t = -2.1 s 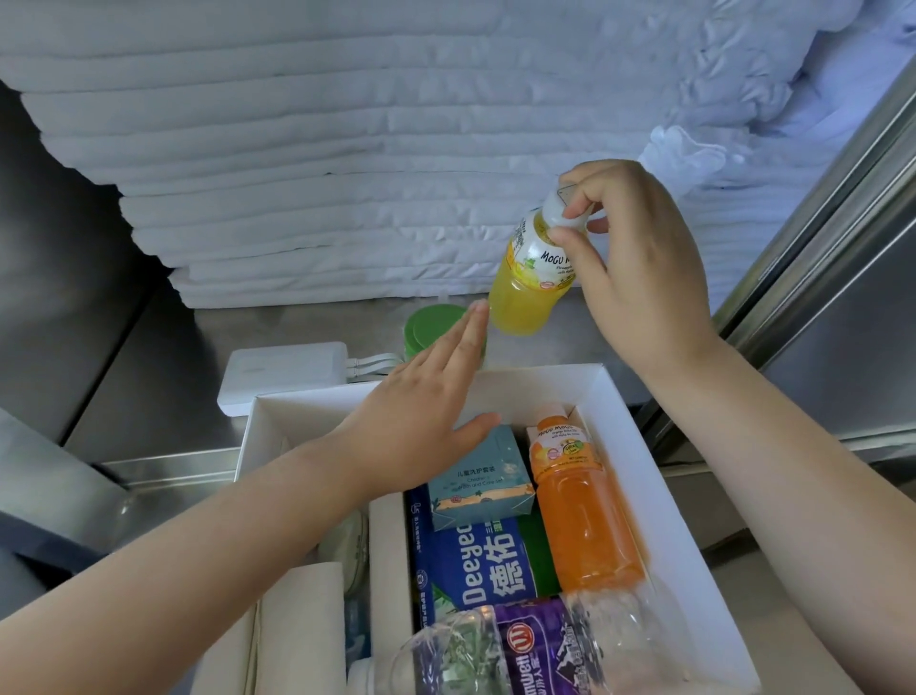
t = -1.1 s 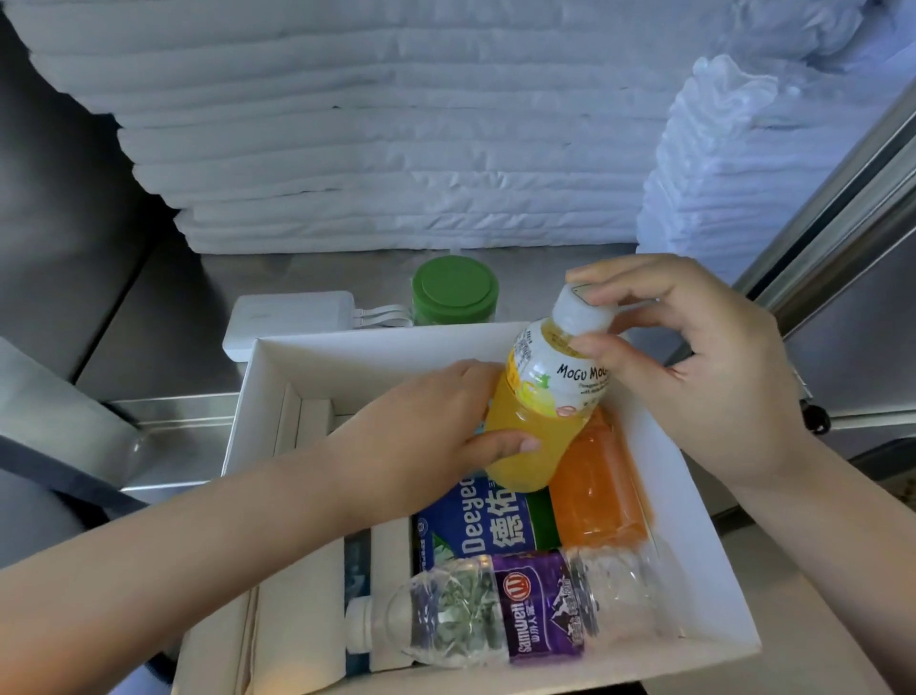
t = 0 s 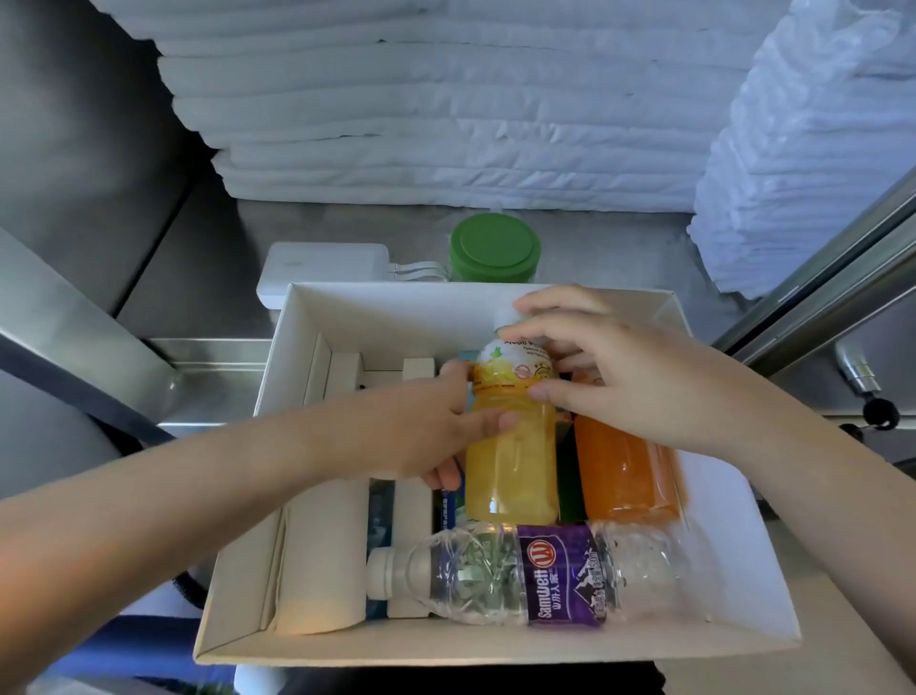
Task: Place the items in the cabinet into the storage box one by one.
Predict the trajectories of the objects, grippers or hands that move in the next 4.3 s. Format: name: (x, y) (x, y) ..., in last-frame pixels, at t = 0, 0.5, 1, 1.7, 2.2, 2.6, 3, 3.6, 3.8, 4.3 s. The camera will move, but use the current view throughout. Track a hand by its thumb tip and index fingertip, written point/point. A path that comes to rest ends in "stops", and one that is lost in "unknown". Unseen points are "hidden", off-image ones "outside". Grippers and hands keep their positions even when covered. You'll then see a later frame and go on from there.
yellow juice bottle: (511, 430) (422, 438) (433, 433) (416, 440) (414, 442) (416, 445) (432, 447) (425, 443) (417, 444) (414, 445)
left hand: (527, 411)/(492, 393) (422, 416)/(390, 417) (469, 466)/(393, 411) (430, 517)/(422, 335) (429, 489)/(390, 388) (428, 512)/(426, 324) (438, 512)/(421, 340) (429, 531)/(423, 338) (426, 534)/(423, 359) (454, 400)/(429, 286)
right hand: (524, 393)/(489, 337) (434, 384)/(395, 344) (464, 439)/(418, 358) (462, 401)/(434, 339) (427, 423)/(415, 360) (418, 424)/(398, 357) (417, 420)/(388, 355) (417, 416)/(404, 365) (421, 423)/(416, 371) (443, 342)/(424, 316)

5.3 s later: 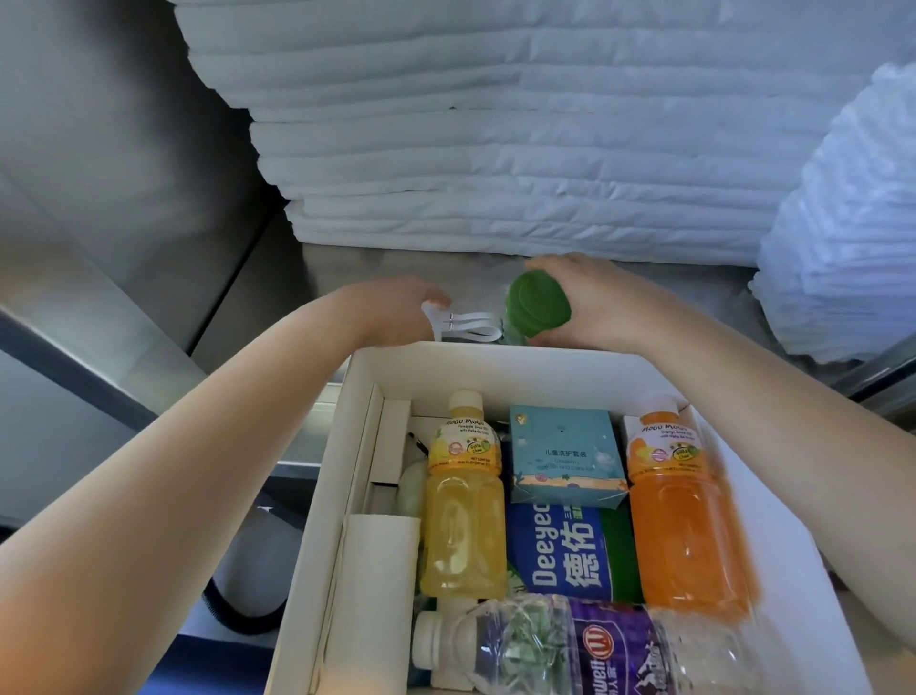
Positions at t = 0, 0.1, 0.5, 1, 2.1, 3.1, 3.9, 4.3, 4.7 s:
white power bank with cable loop: (429, 318) (427, 314) (404, 312) (463, 283) (478, 430) (414, 439) (404, 432) (463, 430) (475, 436)
left hand: (431, 339)/(450, 293) (423, 344)/(436, 287) (417, 347)/(416, 291) (461, 338)/(470, 216) (480, 477)/(512, 359) (407, 430)/(427, 330) (460, 463)/(440, 322) (490, 463)/(502, 360) (519, 452)/(519, 354)
right hand: (526, 344)/(522, 257) (531, 344)/(530, 253) (535, 341)/(539, 258) (540, 314)/(520, 232) (573, 443)/(556, 409) (504, 327)/(503, 331) (470, 360)/(470, 356) (545, 409)/(536, 378) (598, 352)/(580, 332)

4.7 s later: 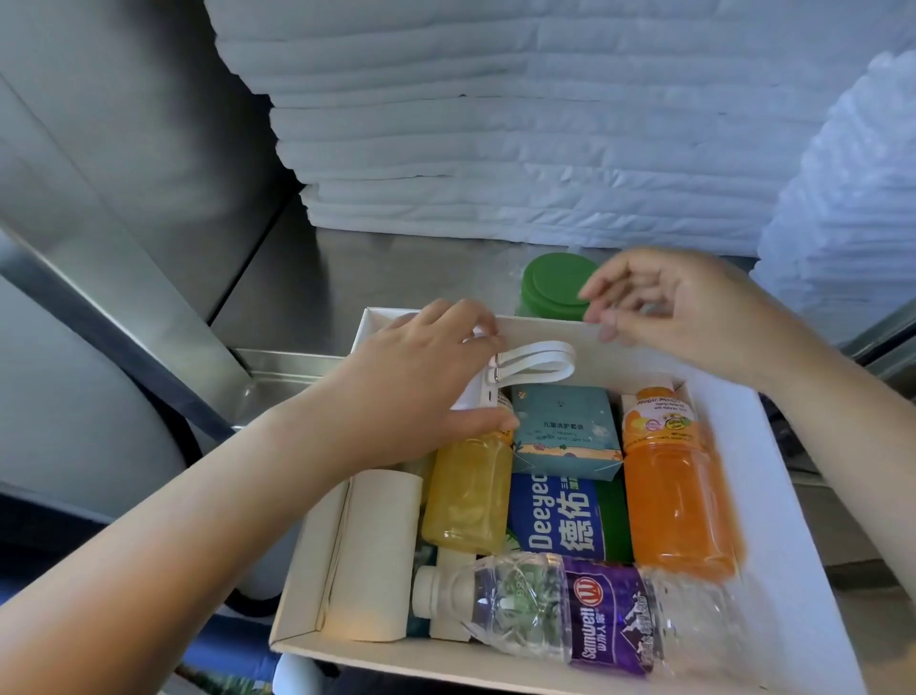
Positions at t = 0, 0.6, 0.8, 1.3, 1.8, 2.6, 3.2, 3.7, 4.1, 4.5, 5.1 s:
white power bank with cable loop: (475, 387) (471, 409) stops
green round jar: (557, 287) (556, 285) (560, 284) (618, 241) (652, 291) (633, 302) (686, 383) (586, 485) (583, 487) (584, 499) (580, 491)
left hand: (517, 412)/(520, 325) (542, 426)/(579, 326) (550, 424)/(583, 332) (566, 366)/(560, 320) (659, 352)/(621, 227) (610, 263)/(631, 252) (677, 377)/(660, 274) (556, 532)/(603, 400) (557, 538)/(602, 407) (561, 548)/(584, 418) (543, 517)/(579, 439)
right hand: (595, 324)/(578, 304) (548, 324)/(540, 250) (548, 324)/(548, 241) (588, 298)/(643, 165) (662, 276)/(660, 214) (652, 299)/(639, 257) (733, 398)/(689, 313) (606, 559)/(558, 397) (611, 572)/(563, 412) (592, 552)/(564, 437) (610, 465)/(579, 398)

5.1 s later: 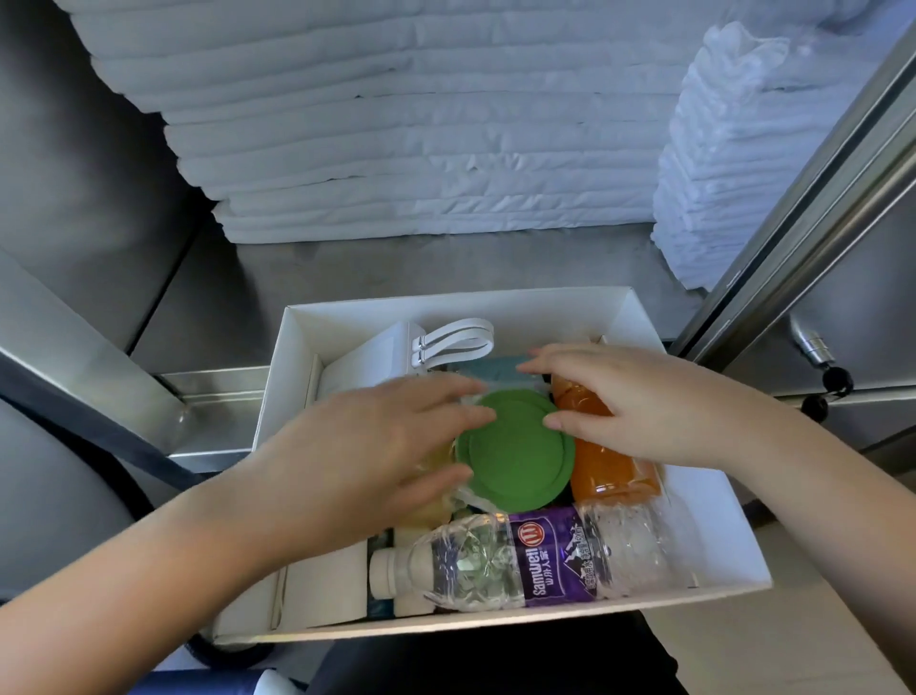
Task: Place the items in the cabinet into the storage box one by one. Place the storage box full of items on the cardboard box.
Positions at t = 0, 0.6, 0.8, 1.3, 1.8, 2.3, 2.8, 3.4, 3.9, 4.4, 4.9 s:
yellow juice bottle: (428, 502) (428, 502) (428, 502) (428, 502) (428, 502) (418, 539) (402, 523) (407, 537) (486, 655) hidden hidden
white power bank with cable loop: (372, 364) (372, 364) (372, 364) (372, 364) (372, 364) (354, 527) (329, 503) (337, 525) outside hidden hidden
green round jar: (515, 450) (515, 450) (515, 450) (515, 450) (515, 450) (526, 484) (515, 472) (517, 478) (628, 557) hidden hidden
white storage box: (479, 466) (479, 466) (479, 466) (479, 466) (471, 508) (481, 523) (478, 510) (475, 523) (556, 619) hidden hidden
left hand: (473, 469)/(500, 394) (413, 374)/(395, 278) (418, 378)/(397, 281) (433, 385)/(399, 279) (421, 377)/(393, 281) (348, 613)/(355, 559) (373, 573)/(306, 593) (259, 549)/(290, 609) (264, 637)/outside unknown
right hand: (536, 416)/(502, 362) (597, 347)/(586, 278) (597, 346)/(582, 277) (593, 354)/(577, 289) (610, 591)/(657, 569) (611, 575)/(679, 562) (633, 579)/(681, 543) (759, 492)/(711, 553) outside/(908, 665) unknown

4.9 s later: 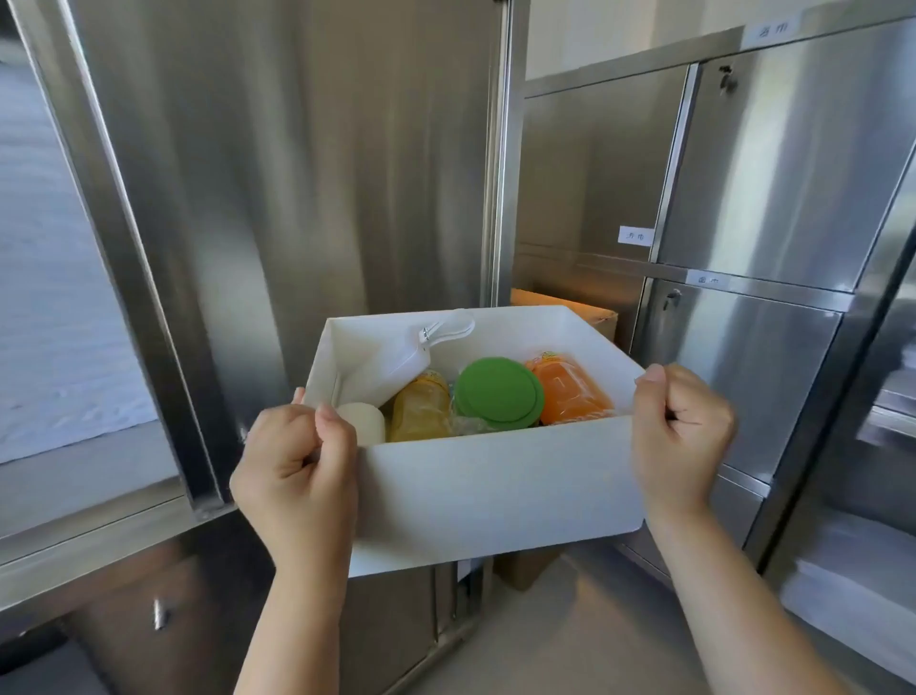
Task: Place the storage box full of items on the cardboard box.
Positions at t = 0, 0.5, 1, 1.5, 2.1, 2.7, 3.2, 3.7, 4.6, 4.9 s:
yellow juice bottle: (422, 410) (609, 362) (639, 311) (643, 287) (617, 289) (596, 285) (578, 282) (561, 278) (520, 269) (507, 267)
white power bank with cable loop: (386, 371) (586, 332) (627, 289) (628, 275) (599, 281) (580, 277) (564, 276) (547, 272) (508, 263) (495, 261)
green round jar: (498, 394) (665, 363) (680, 316) (668, 287) (637, 282) (614, 278) (596, 276) (578, 272) (536, 264) (522, 261)
white storage box: (472, 437) (652, 383) (668, 326) (666, 296) (638, 293) (614, 291) (596, 288) (577, 285) (534, 275) (521, 273)
left hand: (316, 412)/(321, 473) (538, 350)/(535, 394) (594, 298)/(592, 326) (610, 280)/(619, 299) (602, 284)/(607, 304) (609, 301)/(594, 280) (591, 297)/(577, 280) (571, 292)/(558, 277) (529, 284)/(521, 270) (517, 281)/(507, 269)
right hand: (653, 365)/(659, 420) (803, 359)/(809, 401) (778, 316)/(774, 347) (724, 279)/(734, 294) (669, 269)/(671, 286) (628, 292)/(633, 270) (611, 289)/(613, 271) (591, 285)/(594, 268) (547, 274)/(549, 263) (532, 273)/(534, 261)

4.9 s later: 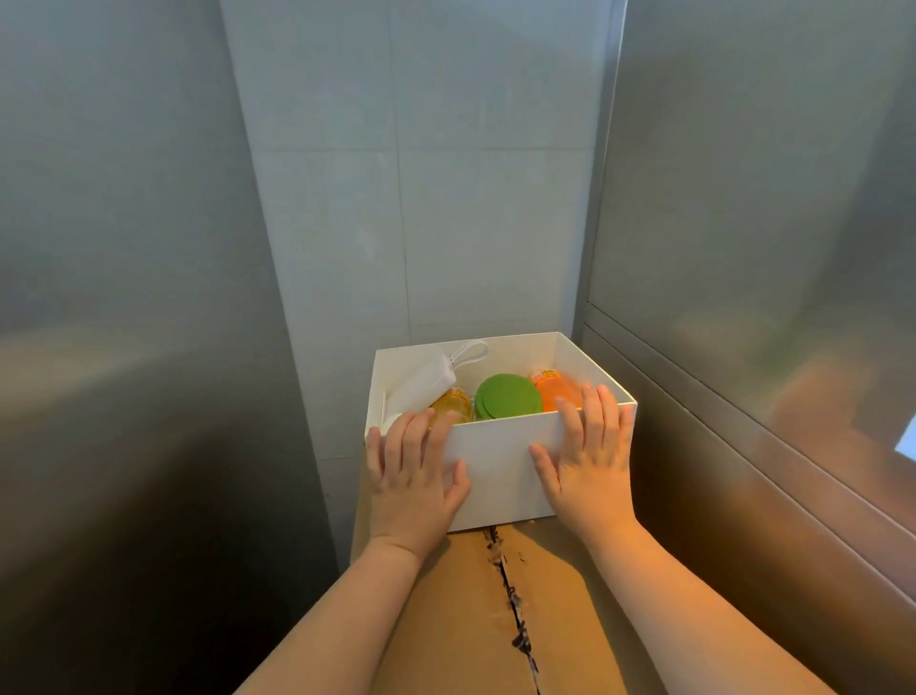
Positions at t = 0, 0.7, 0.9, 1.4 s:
yellow juice bottle: (452, 407) (434, 368) (430, 362) (428, 358)
white power bank with cable loop: (421, 384) (409, 353) (406, 346) (404, 343)
green round jar: (507, 397) (478, 360) (473, 354) (470, 350)
white storage box: (494, 430) (465, 388) (461, 380) (460, 376)
left hand: (457, 459)/(442, 418) (431, 411)/(415, 376) (425, 402)/(410, 369) (423, 402)/(409, 367)
right hand: (533, 434)/(560, 396) (496, 391)/(517, 361) (486, 386)/(508, 356) (484, 384)/(507, 352)

